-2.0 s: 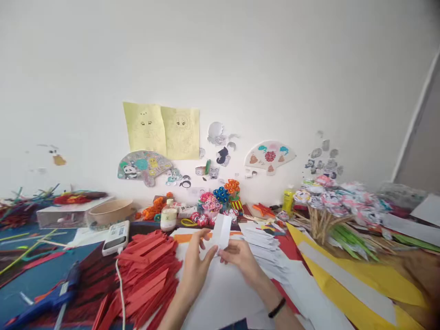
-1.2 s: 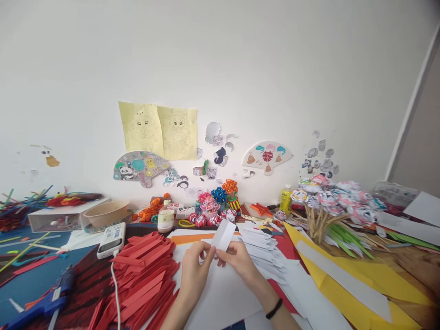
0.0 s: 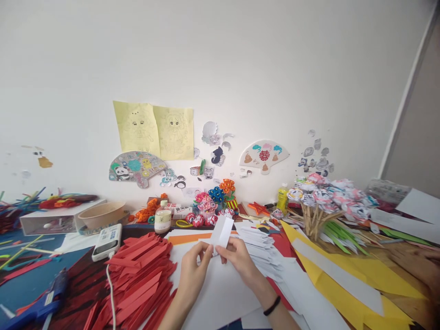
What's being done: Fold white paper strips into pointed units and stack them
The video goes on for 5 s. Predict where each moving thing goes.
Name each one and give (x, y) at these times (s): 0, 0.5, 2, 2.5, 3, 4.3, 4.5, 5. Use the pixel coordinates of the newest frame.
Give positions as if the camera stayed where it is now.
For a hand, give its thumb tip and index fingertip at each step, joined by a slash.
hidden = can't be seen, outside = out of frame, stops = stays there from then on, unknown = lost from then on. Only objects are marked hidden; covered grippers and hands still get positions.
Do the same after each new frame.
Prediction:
white paper strip: (221, 234) (221, 233) (215, 262) (217, 261) (217, 264) (219, 256) stops
left hand: (212, 246)/(213, 257) (214, 249)/(213, 261) (210, 245)/(210, 249) (208, 246)/(207, 249) (211, 248)/(209, 253) (211, 247)/(209, 254) (212, 248)/(209, 258) (213, 249)/(210, 258)
right hand: (216, 246)/(217, 250) (216, 244)/(217, 248) (211, 251)/(227, 258) (212, 255)/(230, 256) (212, 251)/(230, 256) (216, 251)/(231, 256) (216, 250)/(232, 256) (217, 248)/(228, 258)

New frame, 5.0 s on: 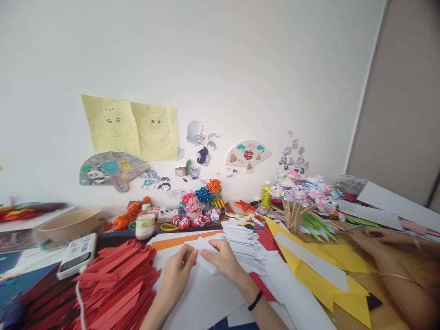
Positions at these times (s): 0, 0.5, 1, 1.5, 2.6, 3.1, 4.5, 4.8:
white paper strip: (205, 256) (197, 238) (202, 239) stops
left hand: (198, 251)/(195, 260) (191, 245)/(187, 250) (200, 251)/(197, 260) (193, 259)/(201, 252) (196, 250)/(196, 257) (196, 252)/(196, 260) (199, 253)/(198, 266) (199, 254)/(199, 267)
right hand: (202, 250)/(213, 258) (202, 244)/(203, 241) (202, 246)/(206, 252) (206, 248)/(209, 257) (199, 256)/(197, 253) (199, 252)/(198, 253) (202, 252)/(201, 254) (202, 252)/(203, 256)

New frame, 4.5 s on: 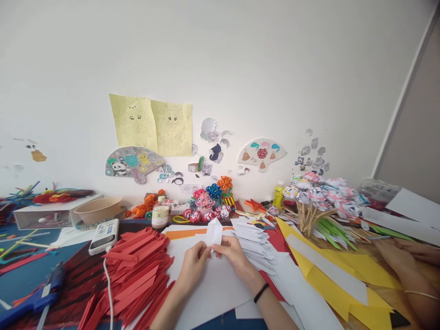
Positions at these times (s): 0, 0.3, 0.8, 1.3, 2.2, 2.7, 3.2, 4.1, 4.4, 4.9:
white paper strip: (214, 234) (213, 234) (214, 233) (213, 233) (215, 237) (212, 245) (212, 260) (216, 269) (216, 269) (216, 273)
left hand: (210, 246)/(209, 258) (210, 246)/(210, 258) (213, 248)/(211, 258) (209, 245)/(208, 253) (207, 245)/(206, 251) (201, 247)/(202, 250) (203, 257)/(204, 259) (206, 268)/(210, 262) (206, 265)/(209, 263) (209, 264)/(210, 270)
right hand: (213, 245)/(212, 247) (213, 245)/(214, 249) (213, 244)/(216, 250) (212, 246)/(211, 246) (212, 248)/(209, 249) (220, 237)/(221, 237) (222, 258)/(223, 256) (225, 269)/(223, 263) (226, 265)/(225, 265) (226, 265)/(223, 269)

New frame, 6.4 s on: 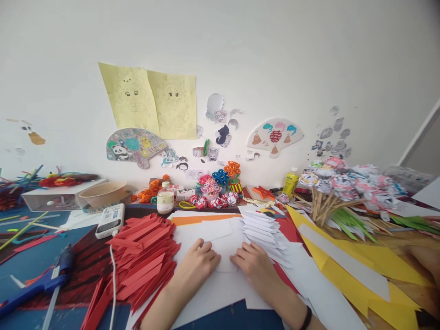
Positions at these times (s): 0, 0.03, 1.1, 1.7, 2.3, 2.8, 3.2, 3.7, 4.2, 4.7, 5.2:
white paper strip: (225, 264) (225, 264) (227, 264) (225, 265) (227, 246) (225, 263) stops
left hand: (219, 260)/(217, 263) (219, 260)/(217, 263) (222, 256)/(224, 257) (217, 247)/(219, 253) (219, 244)/(220, 253) (216, 252)/(214, 261) (215, 262)/(213, 263) (214, 258)/(216, 258) (216, 258)/(221, 261) (222, 259)/(223, 262) (222, 262)/(224, 263)
right hand: (239, 258)/(233, 263) (241, 259)/(233, 263) (233, 254)/(232, 260) (230, 260)/(229, 263) (233, 249)/(232, 250) (233, 262)/(240, 262) (234, 263)/(241, 263) (236, 262)/(235, 257) (239, 259)/(234, 262) (238, 257)/(237, 266) (233, 266)/(228, 262)

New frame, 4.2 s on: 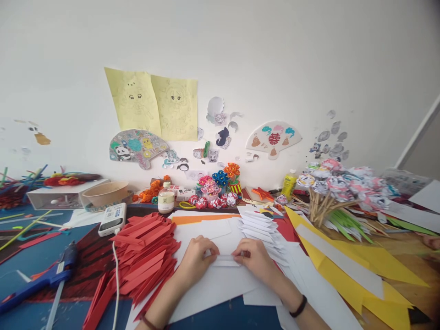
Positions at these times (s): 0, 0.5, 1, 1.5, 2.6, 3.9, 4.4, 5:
white paper strip: (225, 260) (226, 261) (226, 262) (226, 262) (227, 261) (231, 262) (228, 248) (229, 248)
left hand: (215, 255)/(220, 258) (220, 256)/(222, 258) (221, 259)/(222, 260) (223, 262)/(218, 267) (216, 259)/(219, 257) (220, 255)/(221, 261) (218, 243)/(217, 248) (215, 237)/(216, 250)
right hand: (237, 256)/(233, 259) (236, 254)/(235, 263) (231, 263)/(226, 259) (231, 259)/(230, 266) (237, 261)/(233, 263) (241, 257)/(241, 266) (243, 249)/(239, 246) (244, 247)/(243, 250)

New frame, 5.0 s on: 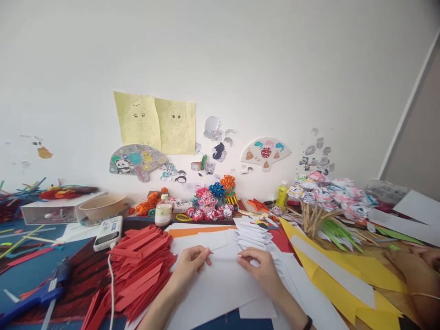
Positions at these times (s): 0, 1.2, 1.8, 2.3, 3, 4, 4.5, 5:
white paper strip: (224, 258) (223, 258) (257, 238) (256, 237) hidden hidden hidden hidden
white paper strip: (212, 241) (212, 241) (212, 241) (212, 241) (219, 230) (226, 230) (217, 250) (218, 252)
left hand: (211, 247)/(212, 261) (209, 248)/(206, 266) (203, 253)/(210, 247) (203, 253)/(206, 256) (208, 233)/(209, 232) (216, 246)/(226, 236) (219, 236)/(220, 237) (220, 237)/(220, 242)
right hand: (238, 257)/(238, 260) (239, 256)/(239, 258) (271, 235)/(270, 236) (272, 237)/(269, 237) (237, 232)/(235, 229) (229, 227)/(227, 236) (220, 240)/(218, 252) (224, 236)/(224, 238)

